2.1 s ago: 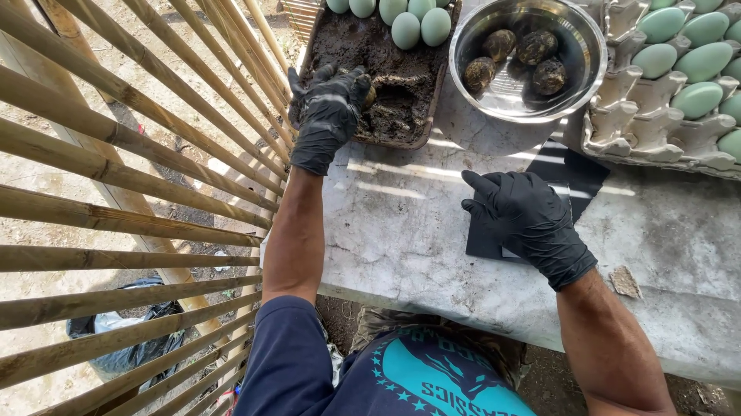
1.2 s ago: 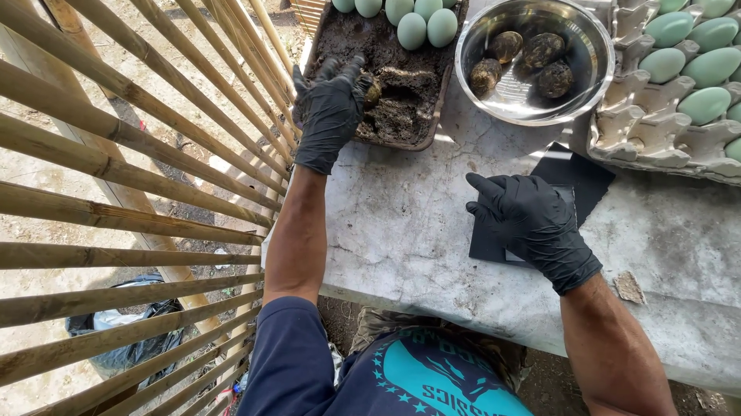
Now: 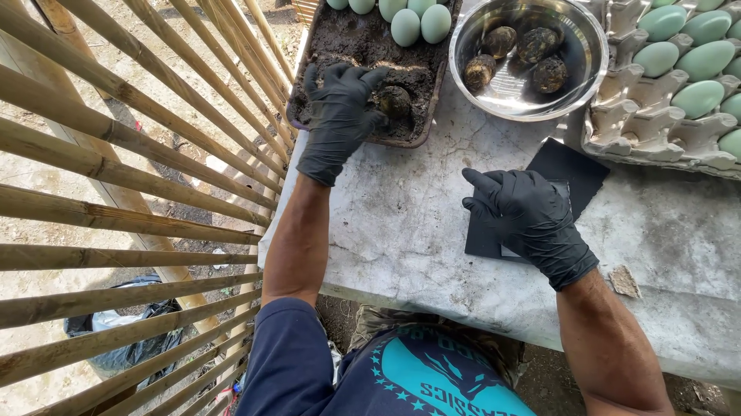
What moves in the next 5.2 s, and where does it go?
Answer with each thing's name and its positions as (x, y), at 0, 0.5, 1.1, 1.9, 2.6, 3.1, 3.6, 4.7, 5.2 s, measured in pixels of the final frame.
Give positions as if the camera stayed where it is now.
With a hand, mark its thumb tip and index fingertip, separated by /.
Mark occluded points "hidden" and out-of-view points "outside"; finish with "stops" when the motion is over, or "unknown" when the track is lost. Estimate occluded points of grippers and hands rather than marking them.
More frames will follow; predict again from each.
mud-coated duck egg: (394, 102) (398, 111) (399, 115) (393, 124) (396, 120) (380, 91) (508, 48) (518, 68) (516, 70)
left hand: (387, 113)/(389, 71) (395, 114)/(402, 94) (402, 126)/(410, 92) (395, 151)/(396, 105) (382, 133)/(385, 113) (387, 111)/(374, 83) (496, 64)/(497, 35) (506, 36)/(520, 34) (463, 16)/outside

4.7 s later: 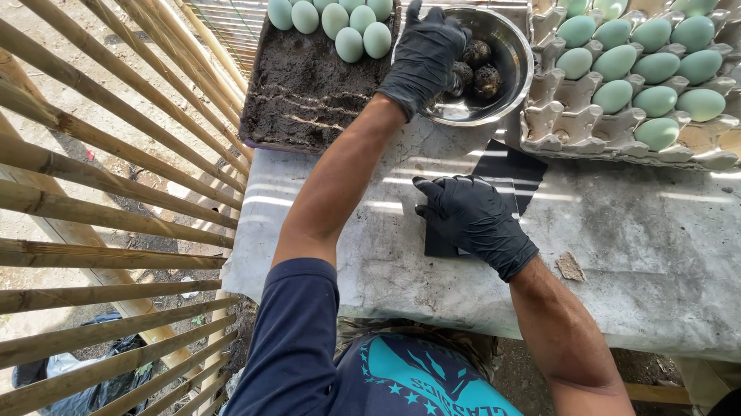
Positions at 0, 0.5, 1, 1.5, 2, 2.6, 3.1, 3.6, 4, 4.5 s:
pale green duck egg: (348, 45) (348, 45) (351, 45) (336, 62) (334, 88) (338, 81) (333, 105) (334, 103) (315, 87) (318, 93)
left hand: (444, 47)/(457, 45) (400, 31)/(398, 8) (372, 40)/(367, 13) (341, 69)/(336, 37) (329, 93)/(327, 68) (324, 80)/(332, 70) (329, 106)/(327, 92) (336, 114)/(324, 91) (316, 100)/(302, 81) (303, 99)/(309, 84)
right hand: (420, 209)/(417, 182) (424, 209)/(425, 186) (427, 207)/(427, 185) (419, 211)/(430, 217) (419, 212)/(445, 224) (418, 212)/(430, 201) (420, 213)/(441, 223) (421, 212)/(414, 183) stops

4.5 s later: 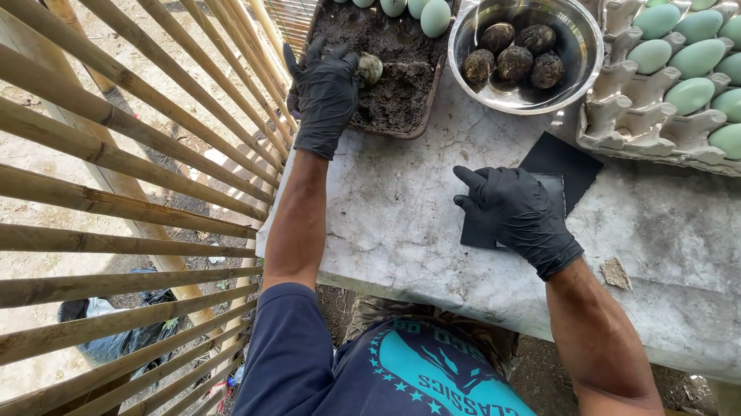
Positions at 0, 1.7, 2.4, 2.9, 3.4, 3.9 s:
pale green duck egg: (367, 69) (384, 85) (388, 84) (387, 93) hidden hidden
left hand: (352, 75)/(360, 60) (399, 88)/(383, 66) (392, 107)/(406, 83) (372, 127)/(370, 79) (409, 135)/(397, 78) (410, 126)/(403, 75)

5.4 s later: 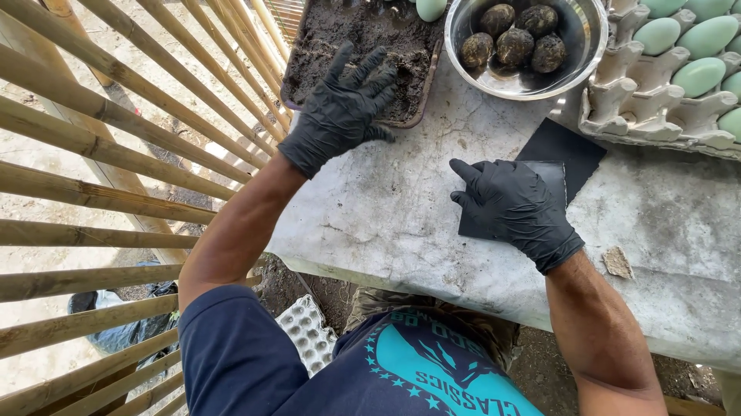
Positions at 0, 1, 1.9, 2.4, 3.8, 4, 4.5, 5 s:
pale green duck egg: (380, 81) (376, 80) (381, 78) (379, 72) (354, 27) (353, 50) (353, 58) (350, 62)
left hand: (399, 146)/(400, 77) (369, 148)/(385, 76) (383, 98)/(383, 75) (400, 97)/(351, 75) (367, 46)/(355, 16) (363, 65)/(353, 38) (360, 63)/(359, 58) (353, 57)/(353, 35)

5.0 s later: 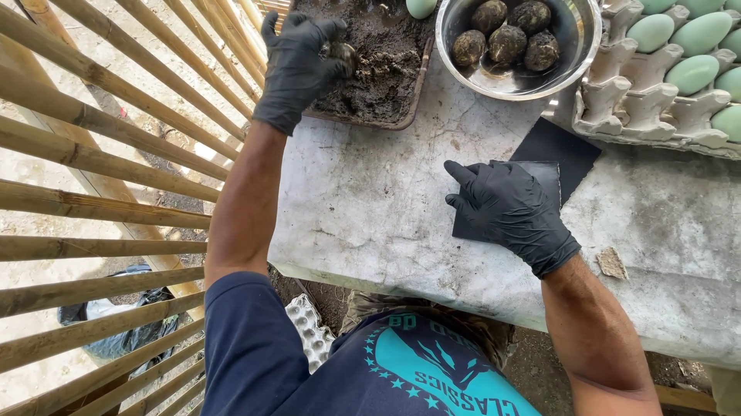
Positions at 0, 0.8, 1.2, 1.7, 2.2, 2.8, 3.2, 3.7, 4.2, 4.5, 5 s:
pale green duck egg: (340, 59) (338, 51) (336, 53) (342, 53) (347, 59) (353, 67) (354, 69) (360, 74) (375, 74) (381, 81) (389, 84)
left hand: (344, 54)/(343, 31) (354, 70)/(333, 38) (333, 80)/(323, 40) (332, 45)/(341, 20) (341, 67)/(355, 44) (335, 76)/(355, 63) (334, 67)/(345, 55) (346, 66)/(349, 62) (345, 67)/(368, 38) (364, 77)/(382, 62) (384, 101)/(393, 62)

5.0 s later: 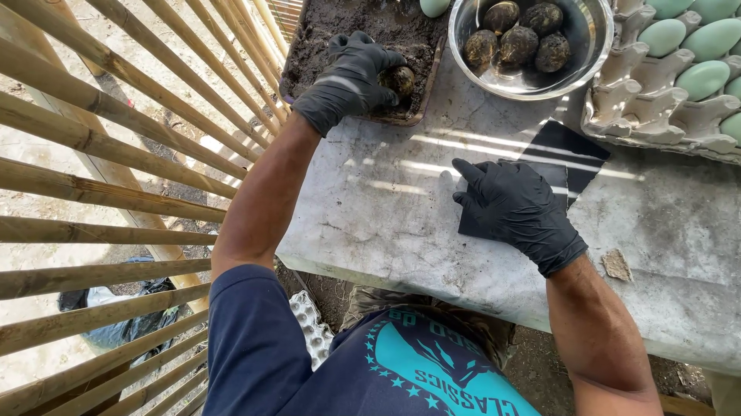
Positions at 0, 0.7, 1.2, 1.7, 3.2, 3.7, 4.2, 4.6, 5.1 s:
pale green duck egg: (399, 81) (357, 40) (332, 29) (342, 59) (346, 56) (354, 45) (363, 36) (370, 30) (387, 37)
left hand: (394, 98)/(404, 59) (359, 53)/(349, 35) (335, 16)/(316, 30) (334, 27)/(324, 50) (338, 65)/(348, 6) (345, 54)/outside unknown

